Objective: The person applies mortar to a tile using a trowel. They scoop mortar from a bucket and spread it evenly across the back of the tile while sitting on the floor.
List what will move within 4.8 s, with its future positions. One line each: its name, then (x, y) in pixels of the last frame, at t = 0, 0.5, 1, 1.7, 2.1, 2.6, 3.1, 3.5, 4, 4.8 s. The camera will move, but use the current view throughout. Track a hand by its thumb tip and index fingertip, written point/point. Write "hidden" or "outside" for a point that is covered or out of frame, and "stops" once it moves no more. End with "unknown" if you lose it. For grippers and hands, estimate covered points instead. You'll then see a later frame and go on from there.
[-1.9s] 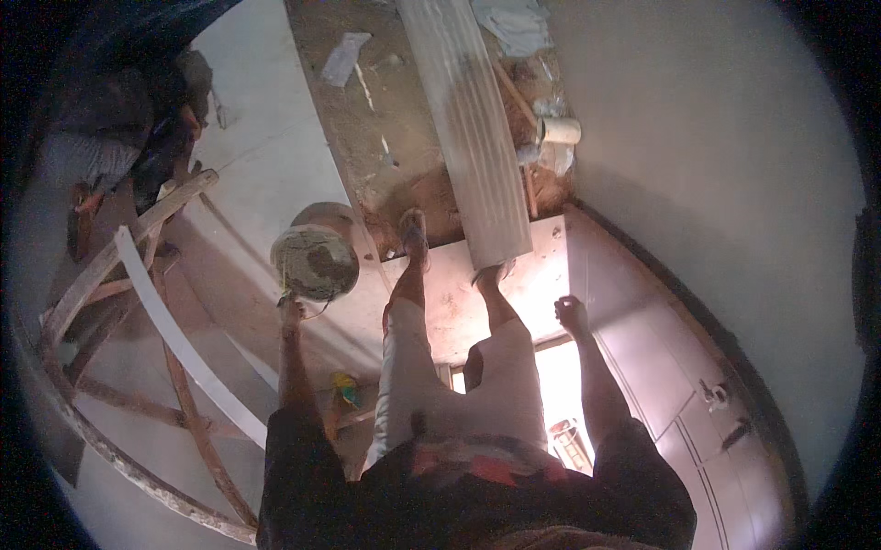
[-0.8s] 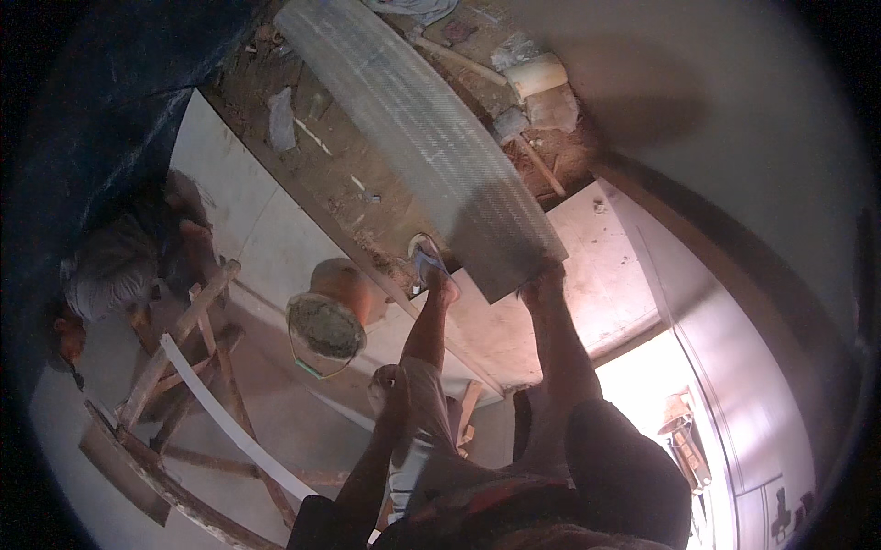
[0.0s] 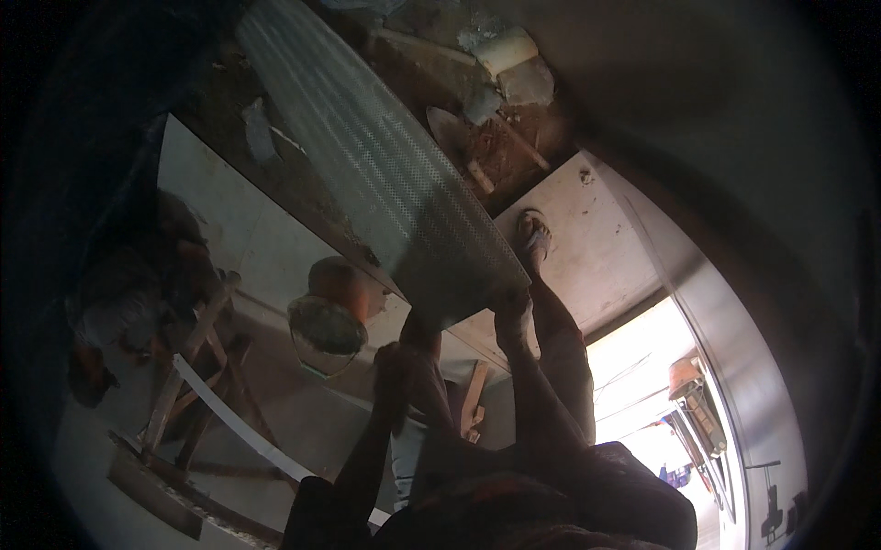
bucket of mortar: (330, 313) (330, 313) (330, 313) (330, 313) (330, 313) (330, 313) (330, 313) (330, 317) (250, 271) (216, 121)
long ribbed tile: (379, 158) (395, 152) (397, 147) (400, 144) (414, 143) (266, 56) stops
wooden-handled trowel: (458, 146) (458, 146) (478, 151) (497, 157) (541, 163) (480, 248) (369, 295) (327, 306) (273, 256) (208, 99)
left hand: (406, 355)/(394, 340) (436, 257)/(423, 252) (503, 166)/(502, 154) (519, 160)/(515, 155) (560, 190)/(564, 178) (499, 268)/(500, 247) (339, 322)/(323, 326) (337, 333)/(327, 325) (256, 288)/(255, 283) (194, 130)/(200, 134)
right hand: (500, 288)/(501, 282) (513, 259)/(511, 253) (518, 243)/(514, 239) (522, 233)/(517, 230) (521, 222)/(514, 220) (533, 233)/(516, 243) (429, 306)/(428, 313) (386, 326)/(395, 323) (342, 290)/(350, 273) (238, 107)/(250, 89)

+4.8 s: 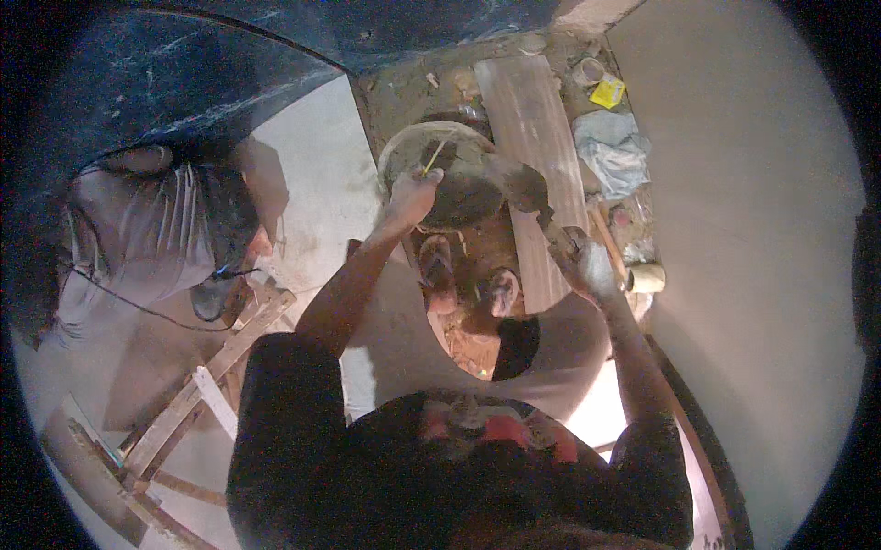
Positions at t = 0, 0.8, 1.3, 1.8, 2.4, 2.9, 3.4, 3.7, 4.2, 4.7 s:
bucket of mortar: (446, 177) (443, 161) (455, 158) stops
wooden-handled trowel: (542, 214) (472, 198) (461, 206) (450, 166) (434, 198) (448, 181) (440, 185) (424, 187) (433, 175) (468, 209)
left hand: (434, 174)/(418, 172) (387, 137)/(389, 138) (403, 131)/(403, 130) (412, 125)/(405, 123) (401, 127)/(397, 126) stops
right hand: (554, 250)/(562, 236) (472, 213)/(482, 208) (461, 218)/(478, 208) (460, 169)/(464, 168) (449, 219)/(452, 217) (465, 191)/(469, 188) (447, 193)/(451, 190) (427, 195)/(436, 188) (439, 184)/(442, 174) (481, 228)/(490, 211)

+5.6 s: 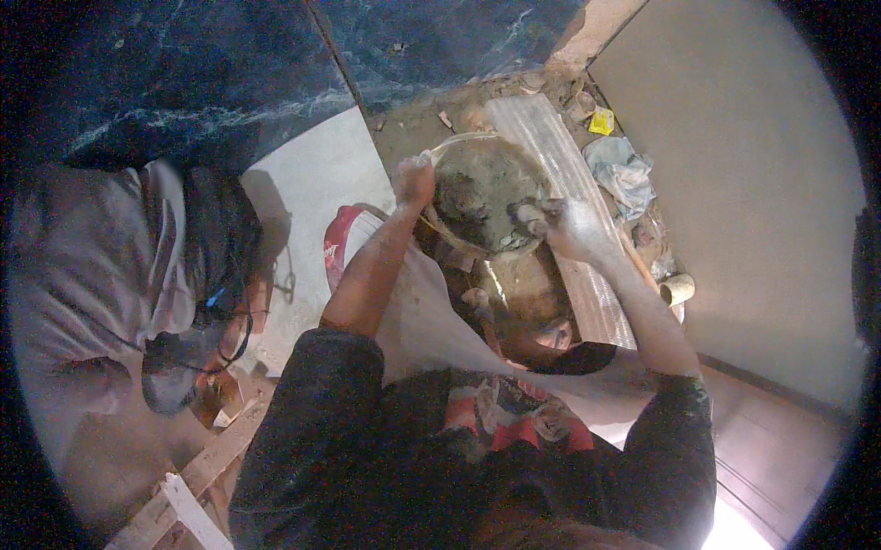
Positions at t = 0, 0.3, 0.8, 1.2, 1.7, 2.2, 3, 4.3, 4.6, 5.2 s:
wooden-handled trowel: (526, 214) (534, 217) (516, 214) (495, 226) (529, 202) (498, 184) (520, 222) (486, 208) (541, 214) (505, 226)
left hand: (427, 157)/(423, 166) (421, 159)/(417, 168) (425, 162)/(414, 165) (430, 159)/(417, 164) (418, 159)/(412, 164) (413, 160)/(404, 163) (424, 159)/(417, 162) (426, 160)/(419, 162) (428, 160)/(424, 167) (423, 159)/(416, 163)
right hand: (534, 226)/(538, 211) (547, 229)/(554, 216) (516, 217)/(529, 220) (499, 243)/(511, 241) (548, 215)/(559, 207) (513, 206)/(520, 198) (522, 224)/(537, 229) (502, 229)/(497, 217) (566, 230)/(567, 218) (507, 229)/(510, 224)

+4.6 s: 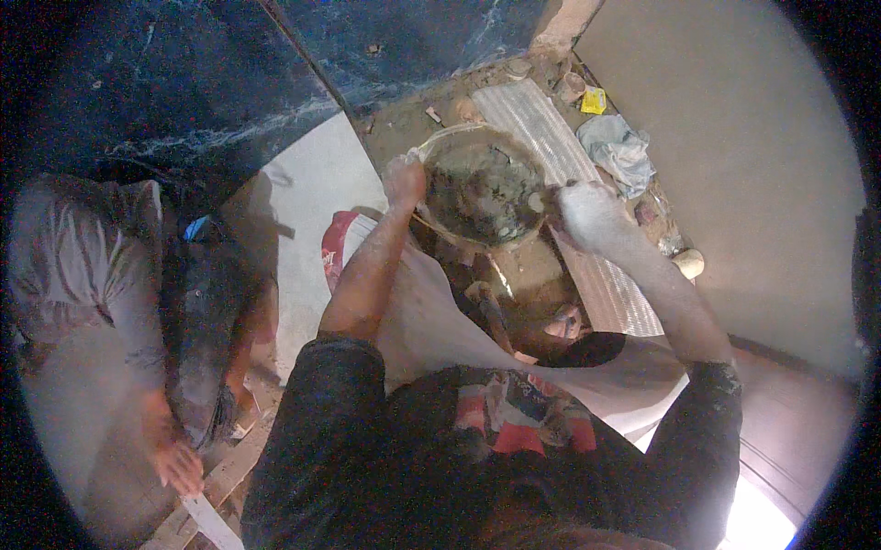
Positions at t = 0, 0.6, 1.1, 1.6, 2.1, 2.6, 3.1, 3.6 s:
bucket of mortar: (482, 187) (477, 185) (477, 186) (474, 185) (477, 188) (483, 187) (470, 184) (462, 194)
wooden-handled trowel: (537, 202) (503, 217) (525, 164) (517, 206) (522, 184) (521, 226) (509, 225) (495, 249)
left hand: (418, 159)/(415, 166) (413, 159)/(407, 163) (411, 157)/(405, 165) (407, 159)/(405, 159) (413, 163)/(412, 164) (417, 162)/(416, 164) (406, 155)/(399, 164) (399, 160)/(392, 173)
right hand: (562, 216)/(562, 204) (502, 221)/(505, 215) (540, 176)/(542, 170) (537, 217)/(540, 213) (528, 196)/(536, 194) (523, 239)/(536, 237) (524, 205)/(533, 202) (525, 128)/(521, 123)

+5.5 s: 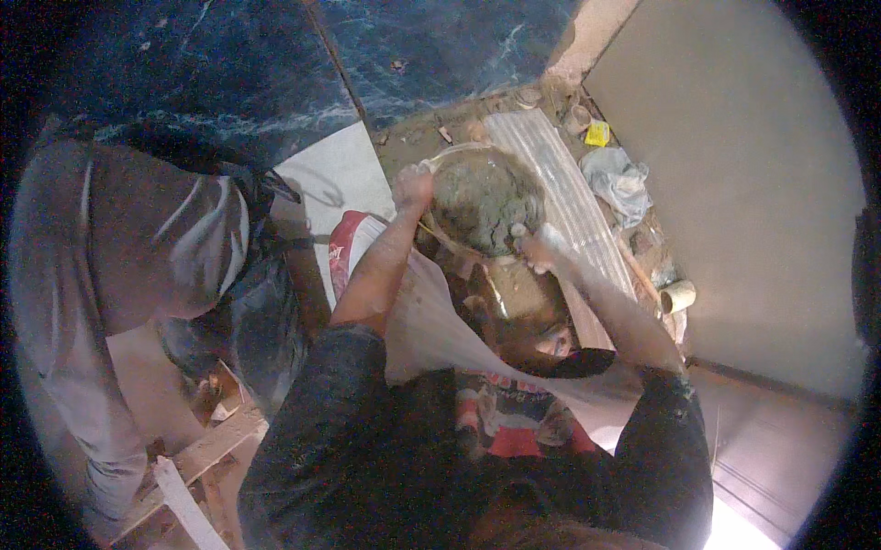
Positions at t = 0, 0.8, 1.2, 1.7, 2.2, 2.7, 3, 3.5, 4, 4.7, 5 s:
wooden-handled trowel: (519, 234) (504, 222) (522, 187) (519, 210) (504, 228) (530, 243) (500, 246) (501, 238) (505, 231) (504, 246) (524, 238)
left hand: (425, 170)/(415, 173) (436, 170)/(428, 174) (431, 170)/(426, 179) (430, 173)/(426, 180) (437, 169)/(432, 173) (439, 173)/(438, 177) (441, 173)/(436, 178) stops
right hand: (516, 244)/(527, 248) (508, 220)/(504, 226) (548, 211)/(543, 189) (535, 220)/(528, 208) (512, 234)/(503, 220) (544, 261)/(548, 245) (495, 254)/(508, 257) (509, 241)/(507, 249) (522, 230)/(522, 226) (515, 268)/(519, 245) (531, 259)/(537, 244)

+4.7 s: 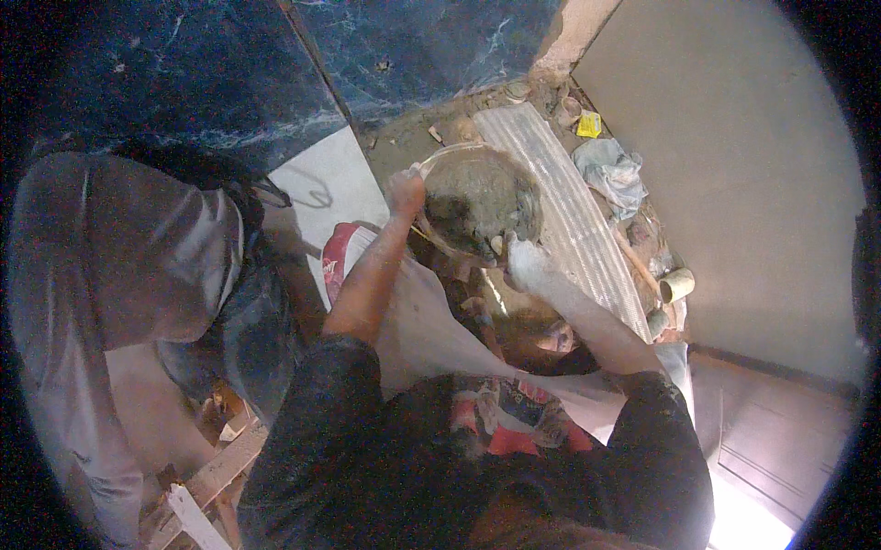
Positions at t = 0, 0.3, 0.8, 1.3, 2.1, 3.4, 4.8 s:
wooden-handled trowel: (498, 245) (518, 235) (527, 185) (509, 203) (544, 190) (485, 238) (510, 212)
right hand: (511, 268)/(514, 243) (528, 258)/(532, 242) (513, 224)/(532, 216) (502, 232)/(524, 221) (562, 224)/(573, 215) (482, 245)/(482, 251) (532, 213)/(532, 208)

